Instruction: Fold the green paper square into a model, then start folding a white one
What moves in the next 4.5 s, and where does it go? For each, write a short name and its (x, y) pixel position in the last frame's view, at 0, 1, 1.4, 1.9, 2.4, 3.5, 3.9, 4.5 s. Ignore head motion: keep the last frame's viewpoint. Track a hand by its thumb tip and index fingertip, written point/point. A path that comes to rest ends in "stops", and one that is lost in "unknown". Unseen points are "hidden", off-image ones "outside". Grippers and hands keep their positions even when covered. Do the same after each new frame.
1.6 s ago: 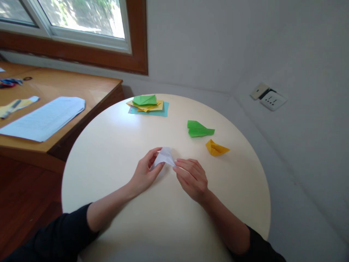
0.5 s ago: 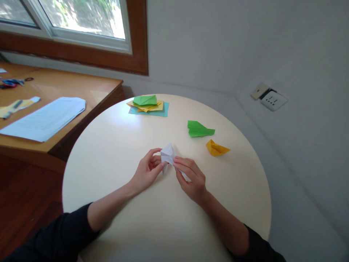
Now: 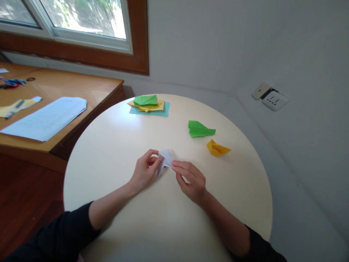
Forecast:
left hand: (166, 158)/(161, 158) (167, 159)/(158, 157) (163, 156)/(155, 156) (163, 155)/(157, 155) (163, 157)/(158, 156) (169, 167)/(169, 159) (168, 174)/(169, 163) (168, 172)/(166, 165)
right hand: (179, 172)/(170, 169) (177, 174)/(165, 170) (175, 173)/(165, 171) (181, 167)/(175, 162) (180, 166)/(177, 161) (178, 166)/(176, 159) (179, 164)/(175, 160) (181, 165)/(175, 161)

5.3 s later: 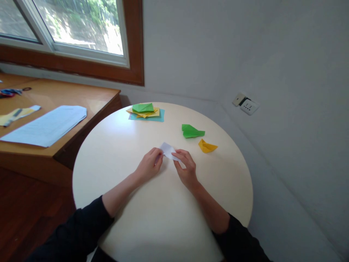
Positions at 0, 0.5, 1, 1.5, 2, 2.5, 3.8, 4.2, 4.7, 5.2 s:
left hand: (162, 156)/(163, 158) (161, 155)/(163, 155) (160, 154)/(160, 154) (161, 156)/(161, 155) (160, 154)/(161, 154) (161, 154)/(161, 151) (162, 154)/(159, 155) (163, 157)/(160, 153) (162, 159)/(162, 153) (160, 158)/(161, 158)
right hand: (177, 159)/(171, 153) (178, 159)/(172, 153) (175, 159)/(171, 154) (177, 159)/(172, 154) (176, 158)/(173, 154) (178, 156)/(175, 153) (179, 156)/(178, 155) (180, 157)/(178, 155) (177, 159)/(176, 158) (173, 164)/(170, 164)

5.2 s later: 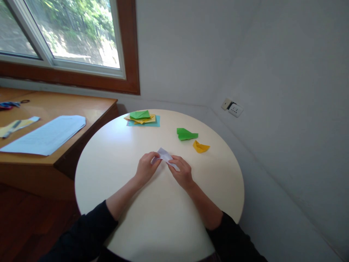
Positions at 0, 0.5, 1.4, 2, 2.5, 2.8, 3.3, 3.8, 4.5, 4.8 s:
left hand: (159, 159)/(159, 159) (161, 159)/(159, 148) (159, 158)/(162, 151) (159, 156)/(159, 154) (160, 158)/(160, 156) (159, 159)/(160, 156) (159, 159)/(160, 157) (160, 157)/(159, 152) (157, 156)/(153, 149) (157, 156)/(152, 152)
right hand: (170, 163)/(168, 163) (170, 164)/(167, 165) (169, 164)/(165, 166) (171, 162)/(169, 155) (167, 166)/(164, 160) (166, 166)/(163, 163) (166, 166)/(164, 165) (167, 166)/(164, 166) (165, 167)/(162, 166) (167, 166)/(161, 165)

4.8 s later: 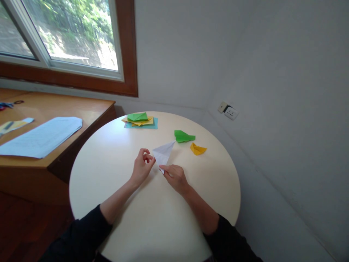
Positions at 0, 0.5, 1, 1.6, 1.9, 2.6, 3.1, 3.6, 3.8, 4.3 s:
left hand: (154, 158)/(150, 155) (159, 158)/(155, 159) (158, 159)/(156, 157) (154, 156)/(155, 154) (154, 158)/(157, 155) (153, 159)/(159, 156) (156, 162)/(162, 158) (161, 163)/(164, 161) (158, 162)/(162, 159) (161, 161)/(161, 157)
right hand: (165, 168)/(158, 168) (163, 169)/(158, 167) (164, 168)/(159, 163) (171, 165)/(164, 157) (167, 165)/(164, 153) (168, 165)/(160, 159) (169, 163)/(164, 160) (169, 162)/(166, 159) (173, 161)/(170, 154) (172, 161)/(169, 159)

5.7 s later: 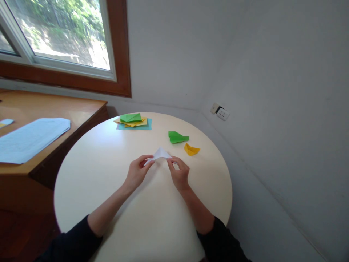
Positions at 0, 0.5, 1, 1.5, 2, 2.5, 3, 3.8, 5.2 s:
left hand: (154, 161)/(154, 157) (153, 161)/(153, 160) (154, 163)/(153, 154) (156, 161)/(149, 149) (158, 165)/(154, 150) (159, 165)/(156, 154) (155, 162)/(154, 155) (153, 164)/(154, 156) (154, 158)/(154, 153)
right hand: (169, 160)/(168, 161) (168, 161)/(167, 161) (166, 163)/(164, 162) (170, 160)/(169, 158) (170, 161)/(168, 160) (168, 163)/(165, 162) (167, 166)/(158, 163) (162, 167)/(156, 163) (168, 160)/(174, 150)

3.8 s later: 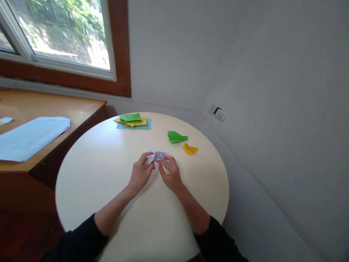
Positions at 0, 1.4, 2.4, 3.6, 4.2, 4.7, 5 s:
white folded origami paper: (156, 156) (157, 154) (153, 157) (160, 160) (160, 164) (163, 161) (161, 165)
left hand: (153, 162)/(154, 155) (154, 156)/(154, 152) (152, 158)/(151, 154) (153, 159)/(154, 155) (154, 167)/(156, 165) (150, 165)/(151, 155) (155, 166)/(155, 160)
right hand: (161, 165)/(156, 161) (167, 158)/(173, 148) (166, 157)/(169, 155) (173, 156)/(174, 154) (172, 155)/(168, 154) (172, 156)/(177, 149) (169, 157)/(174, 148)

